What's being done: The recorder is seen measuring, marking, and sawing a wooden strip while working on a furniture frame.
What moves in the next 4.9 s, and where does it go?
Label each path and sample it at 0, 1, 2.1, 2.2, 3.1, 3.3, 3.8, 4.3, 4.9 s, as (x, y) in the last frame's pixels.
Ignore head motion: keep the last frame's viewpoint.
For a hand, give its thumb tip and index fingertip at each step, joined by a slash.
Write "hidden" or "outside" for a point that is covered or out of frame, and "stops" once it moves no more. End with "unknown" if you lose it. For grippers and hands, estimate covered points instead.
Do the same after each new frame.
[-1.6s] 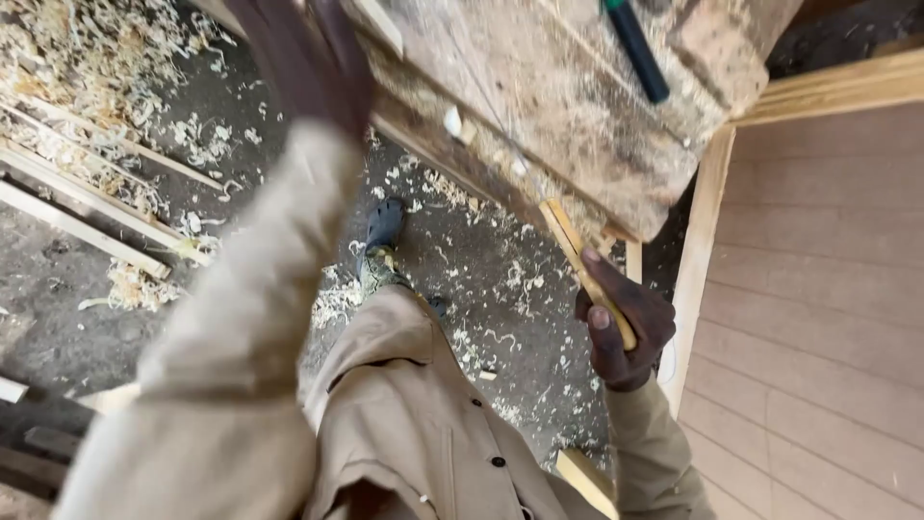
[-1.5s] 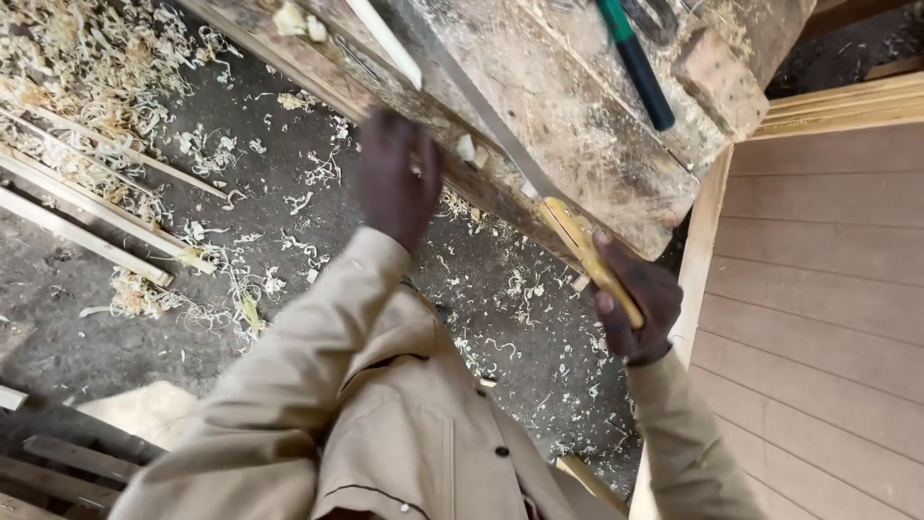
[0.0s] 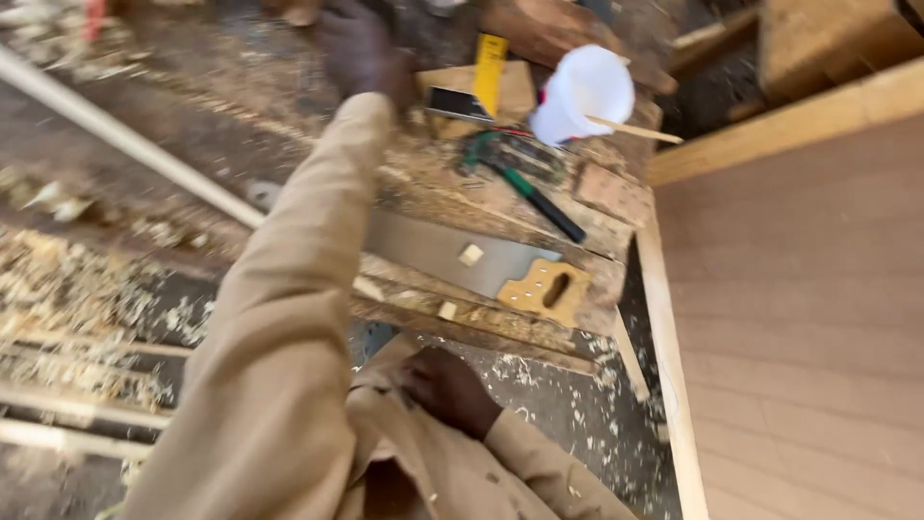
small pale wood block: (471, 254) (471, 254) (530, 278) (536, 270) (639, 235) (621, 221) (610, 206) (600, 174) (587, 150)
flat wooden glue stick: (632, 130) (632, 130) (632, 130) (632, 130) (632, 130) (632, 130) (628, 113) (632, 97) (649, 100)
left hand: (402, 48)/outside (382, 409)/(389, 397) (391, 384)/(377, 384) (389, 383)/(379, 384) (615, 244)/(608, 223) (615, 235)/(604, 222) (601, 220)/(593, 193) (589, 189)/(590, 175) (583, 163)/(574, 142)
right hand: (412, 373)/(420, 367) (412, 377)/(399, 372) (520, 280)/(532, 272) (530, 281)/(538, 270) (657, 235)/(645, 217) (665, 199)/(659, 178) (649, 110)/(655, 119) (654, 87)/(662, 100) (679, 103)/(678, 133)

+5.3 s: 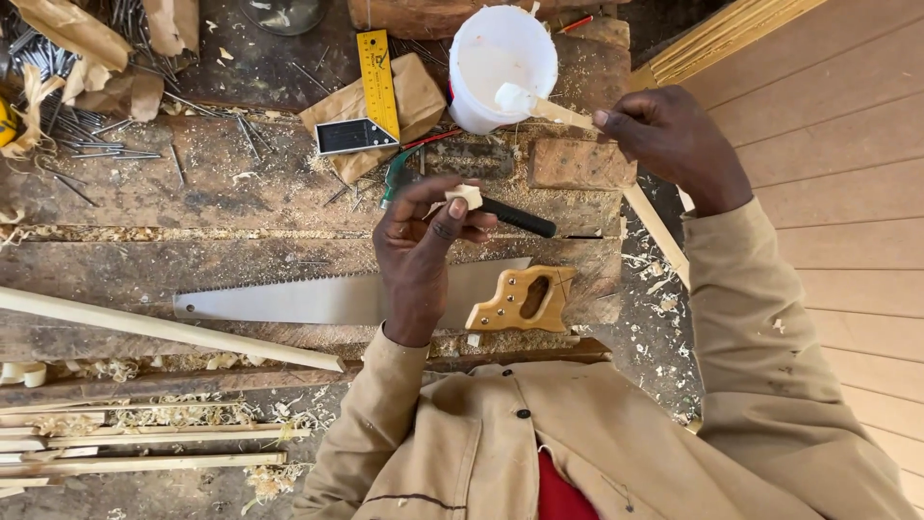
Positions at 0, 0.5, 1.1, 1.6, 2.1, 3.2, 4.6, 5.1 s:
small pale wood block: (463, 196) (451, 184) (436, 136) (440, 121) (461, 119) (492, 76) (490, 60) (503, 58)
flat wooden glue stick: (566, 116) (590, 85) (597, 98) (568, 89) (578, 91) (576, 64) (599, 40) (570, 69)
left hand: (457, 206)/(451, 184) (452, 200)/(444, 168) (441, 152)/(426, 131) (443, 135)/(429, 117) (462, 136)/(451, 114) (502, 96)/(491, 69) (492, 80)/(483, 51) (482, 65)/(496, 72)
right hand: (597, 114)/(607, 143) (634, 91)/(633, 115) (634, 106)/(631, 123) (626, 73)/(604, 83) (613, 96)/(599, 88) (623, 70)/(604, 57) (616, 69)/(607, 50) (586, 93)/(576, 73)

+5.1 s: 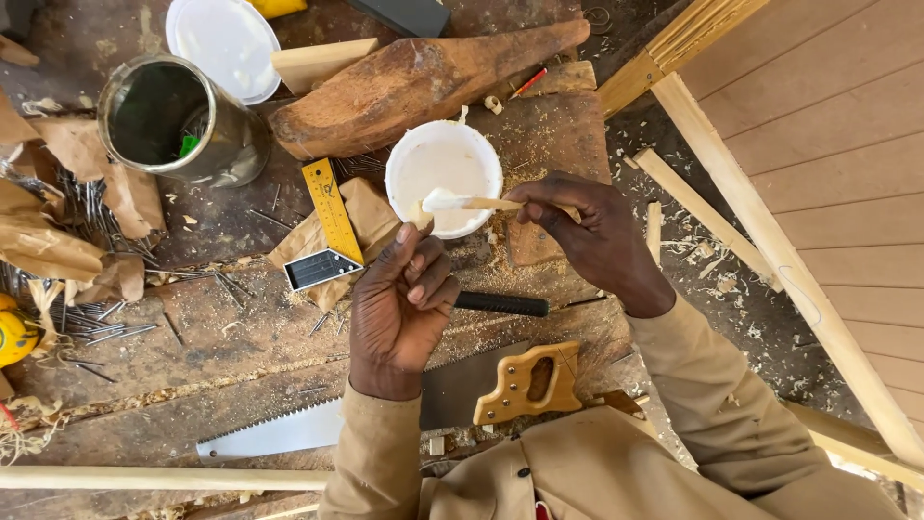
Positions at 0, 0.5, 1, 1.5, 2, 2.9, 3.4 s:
small pale wood block: (420, 217) (434, 224) (454, 250) (826, 197) outside outside outside
flat wooden glue stick: (498, 204) (514, 204) (524, 195) (667, 203) hidden hidden hidden
left hand: (399, 232)/(417, 232) (410, 237)/(431, 233) (457, 269)/(430, 252) (838, 199)/(814, 181) outside outside outside
right hand: (528, 209)/(511, 193) (547, 205)/(531, 188) (530, 224)/(518, 193) outside outside outside outside

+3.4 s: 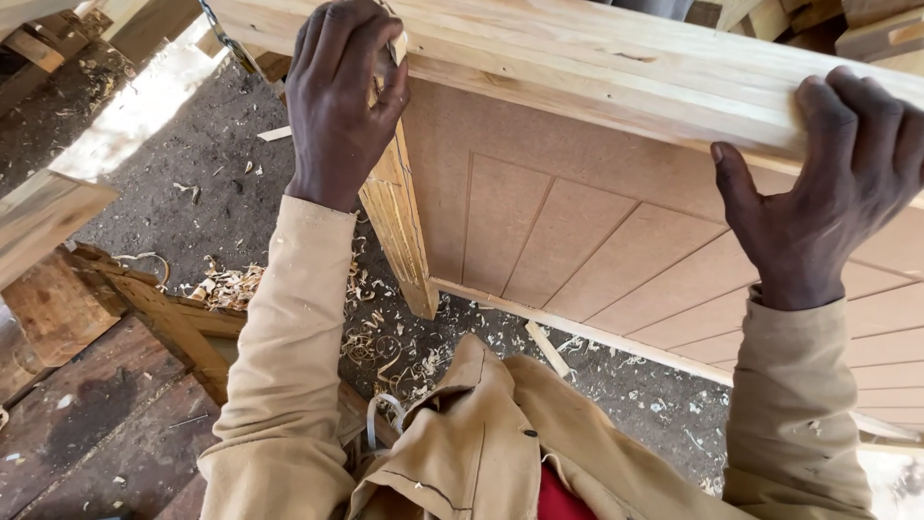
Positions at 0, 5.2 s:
right hand: (736, 164)/(799, 120) (468, 96)/(445, 97)

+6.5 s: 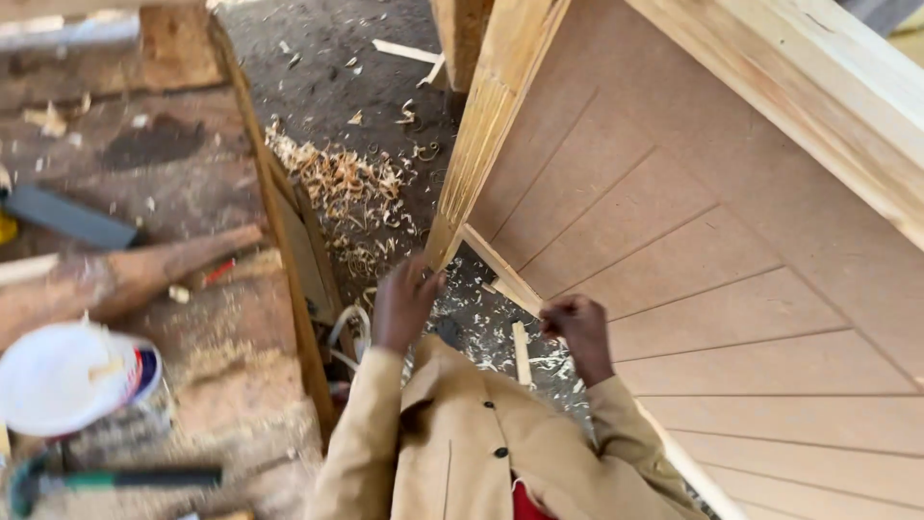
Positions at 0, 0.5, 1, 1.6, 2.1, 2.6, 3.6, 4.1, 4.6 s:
red pencil: hidden hidden hidden (78, 420) (78, 420) (60, 463) outside outside outside
left hand: (447, 271)/(431, 235) outside/(424, 509) outside outside outside outside outside outside outside
right hand: (547, 303)/(547, 306) (432, 476)/(421, 474) outside outside outside (31, 450)/(15, 447) outside outside outside

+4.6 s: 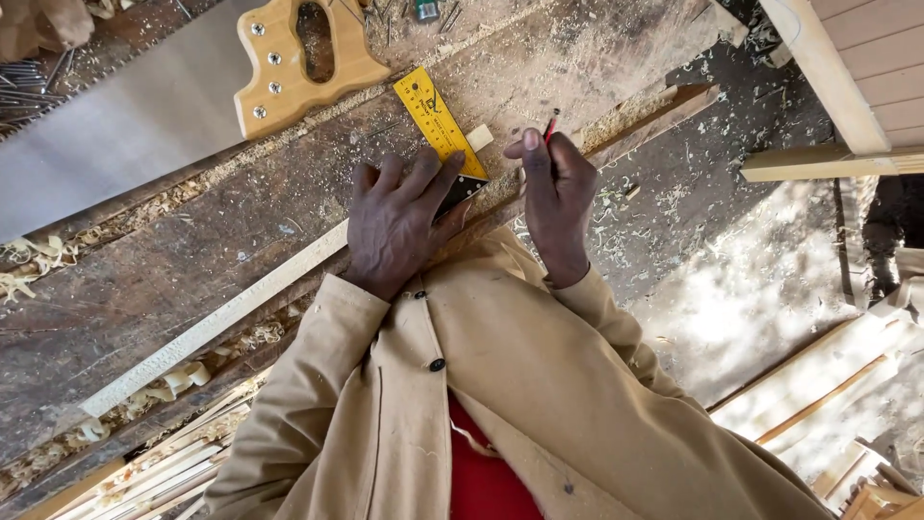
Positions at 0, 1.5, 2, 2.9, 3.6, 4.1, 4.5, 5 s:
long pale wooden strip: (289, 272) (287, 249) (277, 267) (281, 276) (275, 282) (288, 278) stops
yellow and black try square: (445, 137) (516, 139) (471, 136) stops
red pencil: (549, 130) hidden hidden (547, 151) (534, 168) (512, 176) (517, 164) (515, 124)
left hand: (466, 210)/(454, 156) (440, 184)/(433, 145) (429, 201)/(443, 160) (450, 187)/(455, 162) (447, 179)/(459, 157) (452, 180)/(456, 156) (449, 183)/(454, 160) (466, 201)/(456, 165)
right hand: (528, 142)/(521, 164) (526, 177)/(534, 175) (505, 178)/(512, 182) (526, 173)/(530, 161) (536, 160)/(531, 142) (512, 166)/(507, 163) (513, 157)/(507, 157) (515, 158)/(504, 149)

